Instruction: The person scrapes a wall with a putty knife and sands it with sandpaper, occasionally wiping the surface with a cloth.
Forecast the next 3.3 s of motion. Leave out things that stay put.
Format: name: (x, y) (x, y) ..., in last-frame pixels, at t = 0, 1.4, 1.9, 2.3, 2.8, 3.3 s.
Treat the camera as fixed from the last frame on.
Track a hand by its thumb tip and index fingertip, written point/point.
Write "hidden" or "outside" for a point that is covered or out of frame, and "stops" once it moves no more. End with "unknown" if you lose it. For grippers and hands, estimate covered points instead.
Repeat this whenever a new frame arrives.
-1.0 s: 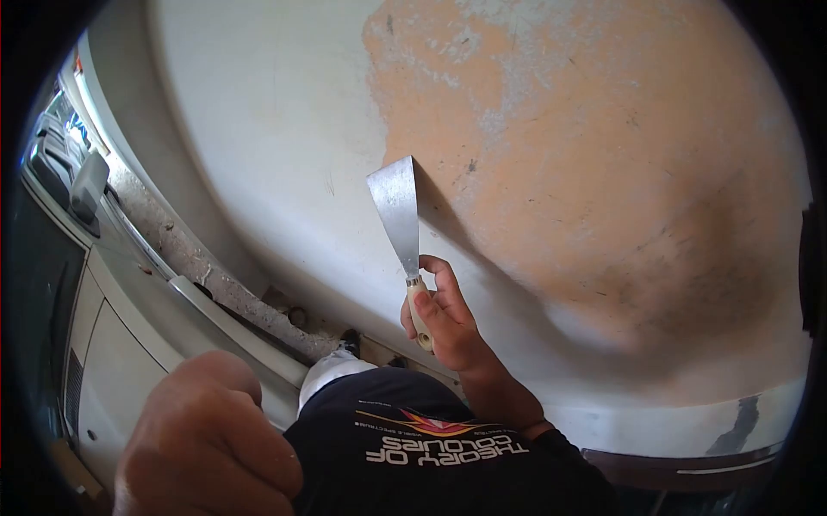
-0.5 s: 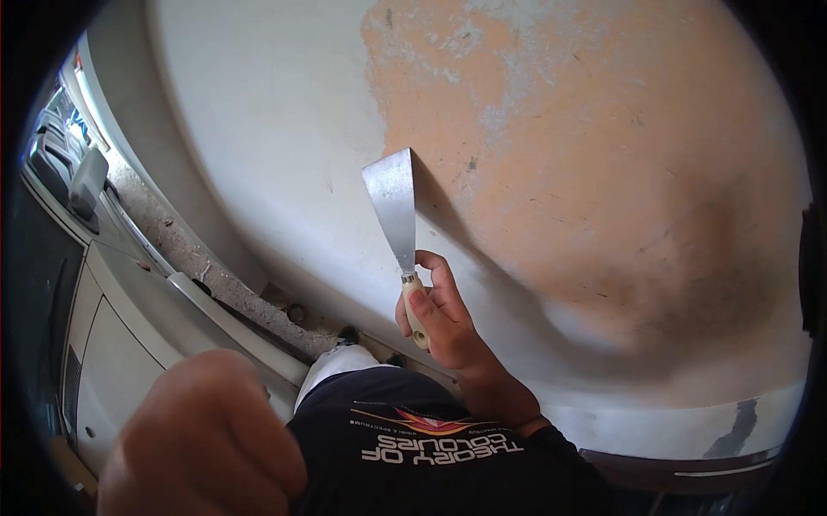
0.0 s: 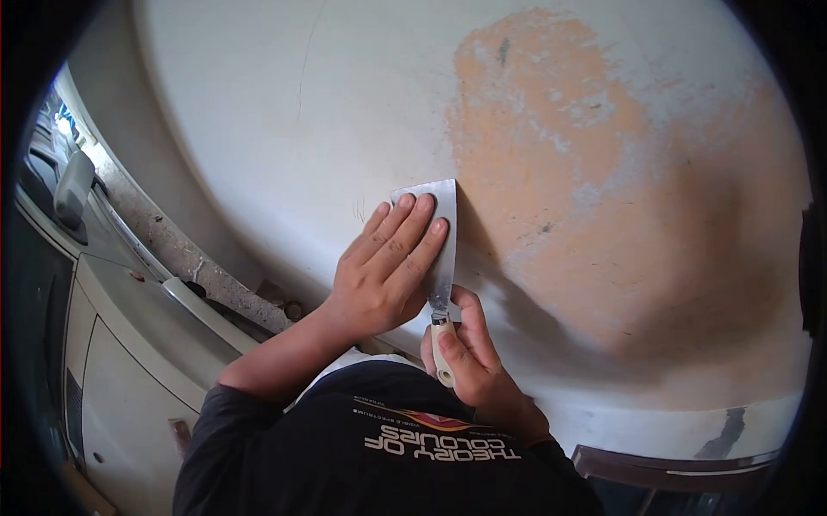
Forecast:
metal putty knife with cream handle: (441, 273) (439, 278) (440, 266) (433, 266) (430, 271) (448, 295)
left hand: (413, 260)/(442, 221) (422, 255)/(442, 217) (412, 245)/(448, 205) (406, 238)/(440, 199) (402, 244)/(430, 202) (153, 391)/(116, 390)
right hand: (442, 332)/(434, 289) (432, 331)/(435, 275) (435, 331)/(437, 268) (431, 327)/(428, 268) (433, 321)/(427, 272) (456, 344)/(446, 305)

